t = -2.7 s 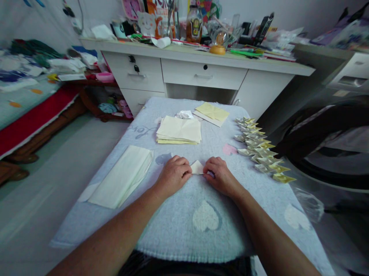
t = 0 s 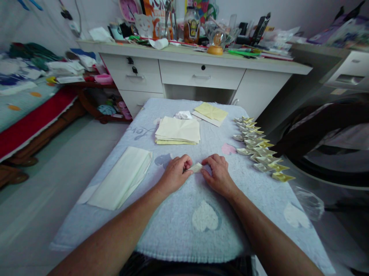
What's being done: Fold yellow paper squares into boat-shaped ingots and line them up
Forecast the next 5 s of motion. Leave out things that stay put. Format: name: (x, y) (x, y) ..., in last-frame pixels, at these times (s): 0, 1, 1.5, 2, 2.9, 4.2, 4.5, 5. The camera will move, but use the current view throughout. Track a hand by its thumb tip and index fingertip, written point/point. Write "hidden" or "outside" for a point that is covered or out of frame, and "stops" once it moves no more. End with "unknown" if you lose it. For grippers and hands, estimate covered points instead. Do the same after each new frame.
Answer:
small folded pale yellow paper: (196, 167) (199, 165) (201, 165) (203, 164) (200, 165) (197, 169) (195, 171) (191, 174)
left hand: (192, 171)/(192, 167) (196, 171)/(190, 177) (197, 171)/(192, 177) (197, 171)/(192, 176) (198, 173)/(191, 179) (199, 167)/(194, 172) (197, 166)/(191, 171) (195, 163)/(194, 160)
right hand: (203, 170)/(202, 165) (202, 166)/(204, 172) (199, 171)/(202, 174) (202, 169)/(204, 174) (201, 170)/(206, 175) (199, 171)/(204, 176) (204, 168)/(206, 178) (195, 176)/(195, 171)

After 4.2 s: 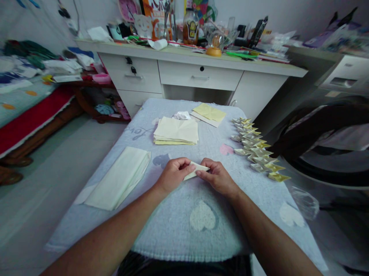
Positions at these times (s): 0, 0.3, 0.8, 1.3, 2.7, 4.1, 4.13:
small folded pale yellow paper: (195, 169) (193, 172) (189, 174) (193, 163) (200, 162) (194, 169) (194, 169)
left hand: (197, 167)/(192, 172) (195, 166)/(189, 172) (193, 163)/(192, 160) (191, 165)/(196, 156) (193, 169)/(196, 165) (196, 169)/(195, 161) (196, 169)/(195, 161)
right hand: (197, 171)/(202, 176) (202, 169)/(204, 178) (193, 176)/(193, 171) (199, 170)/(194, 167) (196, 167)/(198, 167) (202, 174)/(194, 167) (202, 174)/(194, 167)

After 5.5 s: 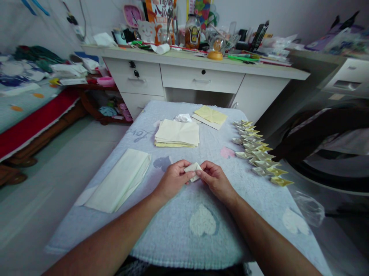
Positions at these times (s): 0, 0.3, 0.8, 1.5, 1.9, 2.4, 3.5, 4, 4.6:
small folded pale yellow paper: (194, 170) (196, 175) (195, 173) (195, 178) stops
left hand: (197, 172)/(194, 169) (198, 177)/(192, 173) (196, 174)/(192, 176) (192, 173)/(195, 172) (191, 175)/(195, 174) (186, 182)/(194, 177) (189, 175)/(189, 177) (190, 173)/(188, 176) (189, 173)/(186, 175)
right hand: (197, 172)/(200, 174) (197, 170)/(198, 174) (197, 171)/(198, 174) (198, 173)/(200, 171) (202, 176)/(197, 174) (199, 186)/(197, 177) (199, 176)/(199, 177) stops

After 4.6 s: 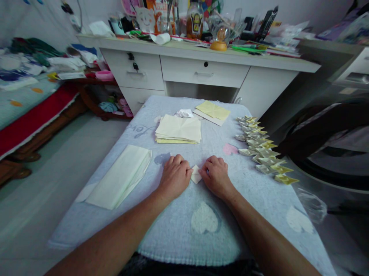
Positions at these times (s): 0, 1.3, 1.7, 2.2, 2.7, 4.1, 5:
left hand: (190, 170)/(188, 172) (192, 169)/(198, 168) (191, 170)/(198, 167) (191, 170)/(195, 165) (192, 170)/(196, 166) (199, 174)/(198, 173) (197, 171)/(195, 173)

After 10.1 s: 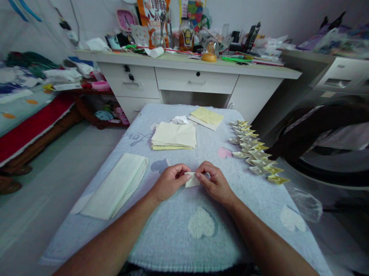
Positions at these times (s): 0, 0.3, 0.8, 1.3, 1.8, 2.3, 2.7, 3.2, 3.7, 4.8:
small folded pale yellow paper: (192, 179) (192, 179) (191, 179) (191, 179) (191, 172) (193, 175) (192, 175) (191, 177) (190, 182) (190, 182)
left hand: (192, 176)/(190, 177) (191, 175)/(190, 177) (191, 174)/(189, 176) (189, 173)/(188, 173) (188, 170)/(184, 170) (191, 178)/(188, 178) (190, 178)/(191, 175) (185, 177)/(190, 177) (182, 183)/(188, 183) (185, 185)/(183, 187)
right hand: (196, 173)/(197, 179) (196, 173)/(197, 180) (197, 173)/(197, 179) (195, 174)/(197, 181) (195, 175)/(197, 179) (194, 177)/(195, 179) (195, 177)/(194, 179) (196, 177)/(193, 176) (197, 184)/(192, 181) (196, 186)/(193, 186)

